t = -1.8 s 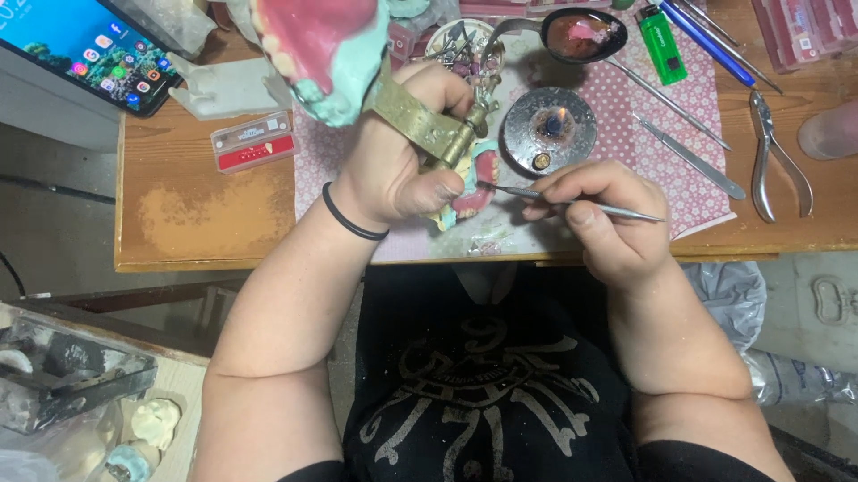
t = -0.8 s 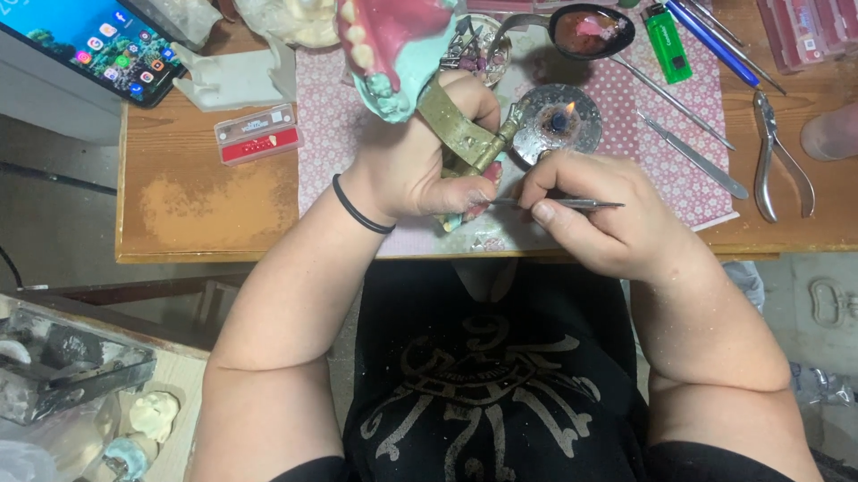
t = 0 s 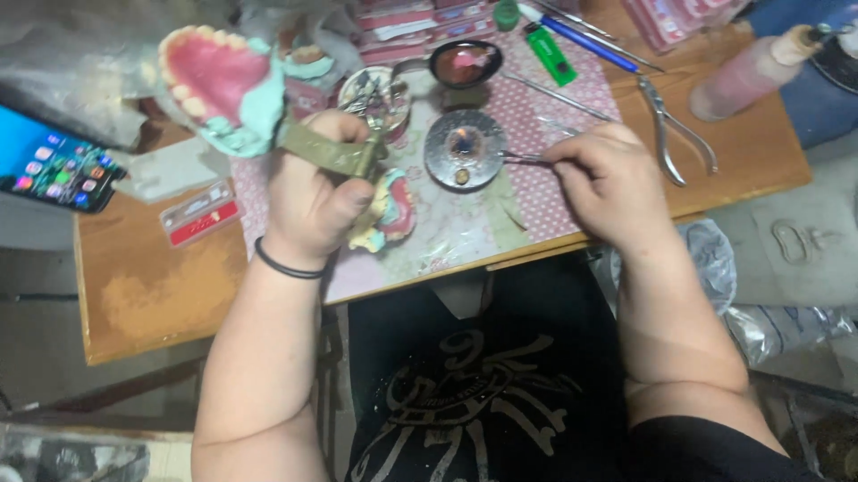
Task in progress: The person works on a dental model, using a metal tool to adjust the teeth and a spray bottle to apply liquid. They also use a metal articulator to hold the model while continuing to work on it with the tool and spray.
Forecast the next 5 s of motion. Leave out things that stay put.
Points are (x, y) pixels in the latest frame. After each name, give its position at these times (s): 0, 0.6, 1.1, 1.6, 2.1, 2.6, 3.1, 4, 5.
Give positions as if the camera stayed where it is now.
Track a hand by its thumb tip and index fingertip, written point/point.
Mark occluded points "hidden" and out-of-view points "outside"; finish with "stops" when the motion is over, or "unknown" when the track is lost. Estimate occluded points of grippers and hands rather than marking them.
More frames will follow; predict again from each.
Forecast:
brass articulator with denture models: (359, 158) (352, 159) (349, 164) (347, 165) (339, 166) (355, 211) (363, 288) (306, 304) (391, 240)
squeeze bottle torch with pink liquid: (748, 75) (747, 86) (444, 255) (456, 244) (750, 82) (738, 87) stops
left hand: (378, 195)/(377, 148) (361, 181)/(361, 148) (346, 192)/(356, 144) (340, 191)/(360, 150) (321, 190)/(358, 139) (340, 239)/(363, 173) (360, 360)/(344, 258) (281, 319)/(264, 323) (376, 272)/(371, 184)
right hand: (561, 163)/(549, 158) (699, 90)/(762, 64) (430, 304)/(435, 230) (434, 288)/(451, 220) (729, 96)/(778, 58) (545, 283)/(605, 157) (405, 345)/(391, 242) (333, 297)/(272, 293) (802, 109)/(828, 136)

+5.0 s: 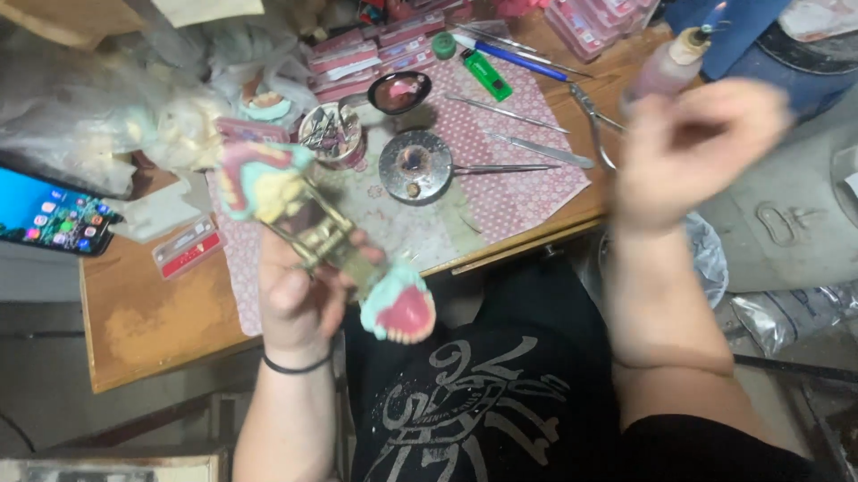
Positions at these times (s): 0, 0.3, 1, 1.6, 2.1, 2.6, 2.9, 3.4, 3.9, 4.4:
brass articulator with denture models: (326, 244) (273, 164) (258, 163) (266, 167) (252, 165) (246, 165) (235, 166) (239, 172) (231, 174) (225, 175)
squeeze bottle torch with pink liquid: (664, 74) (671, 71) (417, 241) (424, 235) (424, 243) (420, 248) (423, 255) (419, 254) (421, 259) (427, 250)
left hand: (310, 270)/(307, 197) (264, 183)/(234, 100) (257, 194)/(216, 140) (255, 197)/(223, 133) (227, 189)/(217, 135) (217, 188)/(209, 126) (209, 193)/(199, 134) (214, 198)/(186, 136) (205, 204)/(177, 139) (199, 206)/(170, 140)
right hand: (669, 95)/(689, 115) (635, 90)/(678, 66) (392, 281)/(404, 214) (399, 269)/(412, 208) (399, 279)/(410, 218) (396, 288)/(407, 224) (397, 295)/(410, 227) (392, 289)/(405, 229) (397, 298)/(406, 236) (399, 287)/(414, 225)

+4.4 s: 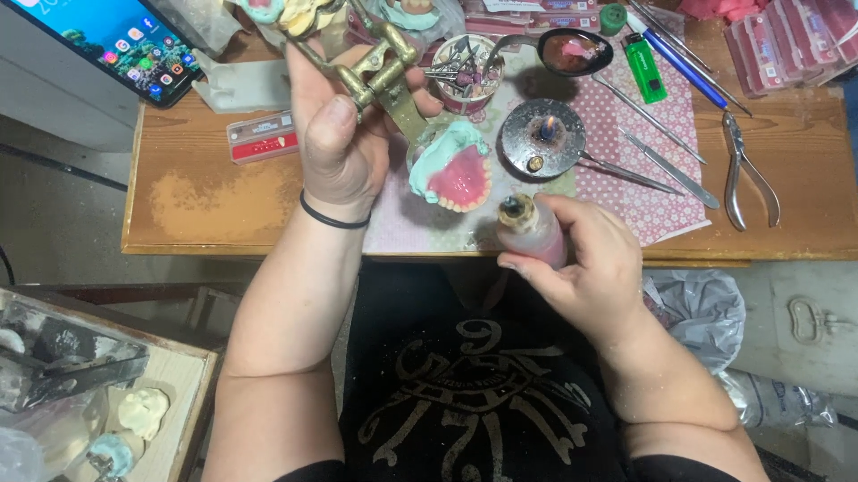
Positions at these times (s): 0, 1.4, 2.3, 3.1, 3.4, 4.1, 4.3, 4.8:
brass articulator with denture models: (381, 75) (334, 140) (341, 141) (338, 140) (337, 139) (335, 138) (337, 135) (336, 122)
squeeze bottle torch with pink liquid: (531, 233) (505, 222) (505, 198) (490, 219) (494, 224) (538, 211) (503, 238) (513, 240)
left hand: (355, 100)/(328, 11) (356, 184)/(270, 116) (361, 174)/(270, 111) (357, 175)/(269, 113) (358, 175)/(270, 112) (344, 175)/(271, 104) (340, 174)/(274, 94) (324, 156)/(289, 75)
right hand: (502, 262)/(540, 204) (477, 253)/(518, 190) (473, 226)/(524, 179) (461, 249)/(504, 189) (463, 250)/(504, 196) (505, 243)/(561, 184) (477, 277)/(511, 208) (489, 280)/(518, 208)

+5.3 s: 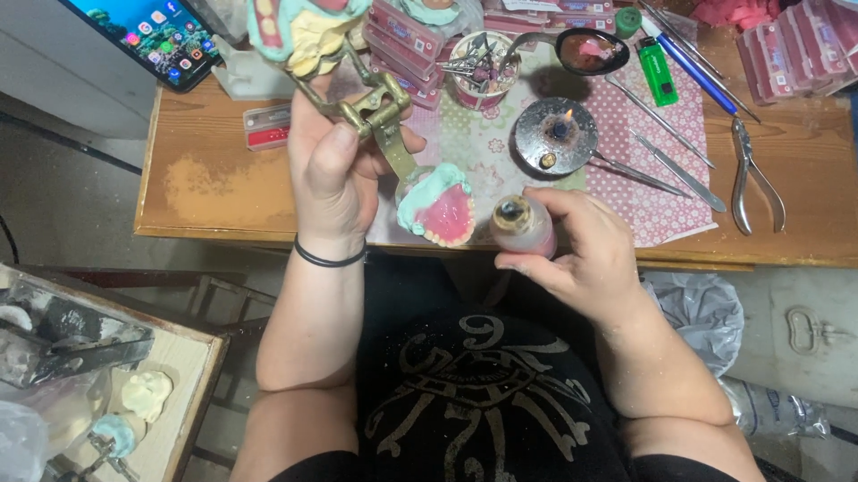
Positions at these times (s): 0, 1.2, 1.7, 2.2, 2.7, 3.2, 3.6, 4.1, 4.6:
brass articulator with denture models: (378, 110) (402, 99) (418, 103) (418, 101) (393, 92) (366, 95) (353, 96) (353, 104) (342, 106)
squeeze bottle torch with pink liquid: (523, 229) (499, 231) (485, 245) (503, 240) (517, 241) (516, 240) (530, 232) (506, 212) (499, 208)
left hand: (359, 121)/(351, 60) (380, 96)/(387, 53) (406, 89)/(417, 43) (402, 90)/(414, 48) (366, 94)/(377, 54) (331, 114)/(335, 55) (327, 121)/(323, 59) (339, 146)/(289, 59) (333, 146)/(276, 71)
right hand: (500, 266)/(531, 198) (479, 272)/(508, 201) (468, 293)/(489, 215) (484, 282)/(512, 209) (498, 283)/(526, 213) (490, 279)/(528, 208) (504, 271)/(546, 203) (478, 245)/(521, 187) (469, 250)/(514, 183)

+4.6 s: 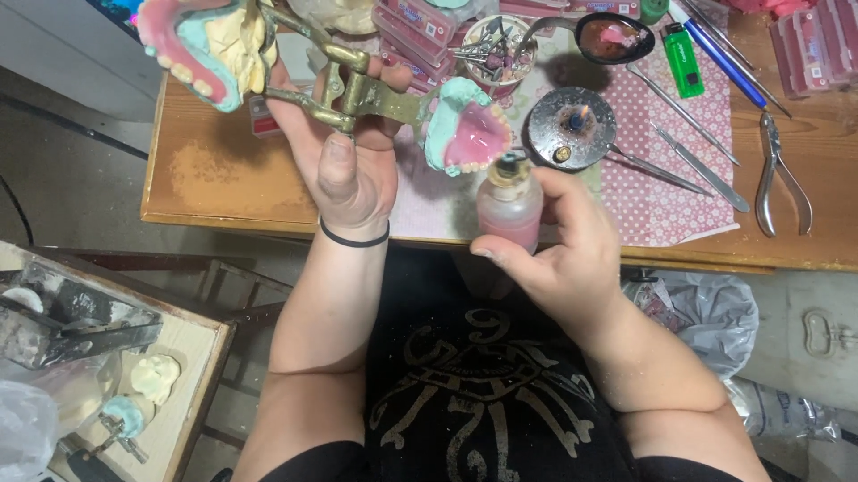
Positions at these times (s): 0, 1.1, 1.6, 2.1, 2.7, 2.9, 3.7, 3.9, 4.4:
brass articulator with denture models: (349, 94) (339, 88) (340, 87) (349, 92) (360, 91) (366, 88) (391, 100) (395, 112) (411, 126)
squeeze bottle torch with pink liquid: (509, 205) (552, 204) (541, 212) (494, 224) outside outside (850, 162) stops
left hand: (338, 137)/(280, 56) (327, 133)/(276, 57) (329, 131)/(276, 56) (338, 132)/(278, 55) (353, 149)/(300, 48) (361, 136)/(324, 50) (385, 143)/(345, 35) (386, 151)/(343, 42) (399, 166)/(343, 57)
right hand: (477, 248)/(527, 178) (513, 236)/(575, 176) (503, 251)/(565, 184) (464, 260)/(505, 191) (832, 170)/outside outside (712, 167)/(723, 174) (640, 177)/(653, 166) (656, 171)/(656, 165)

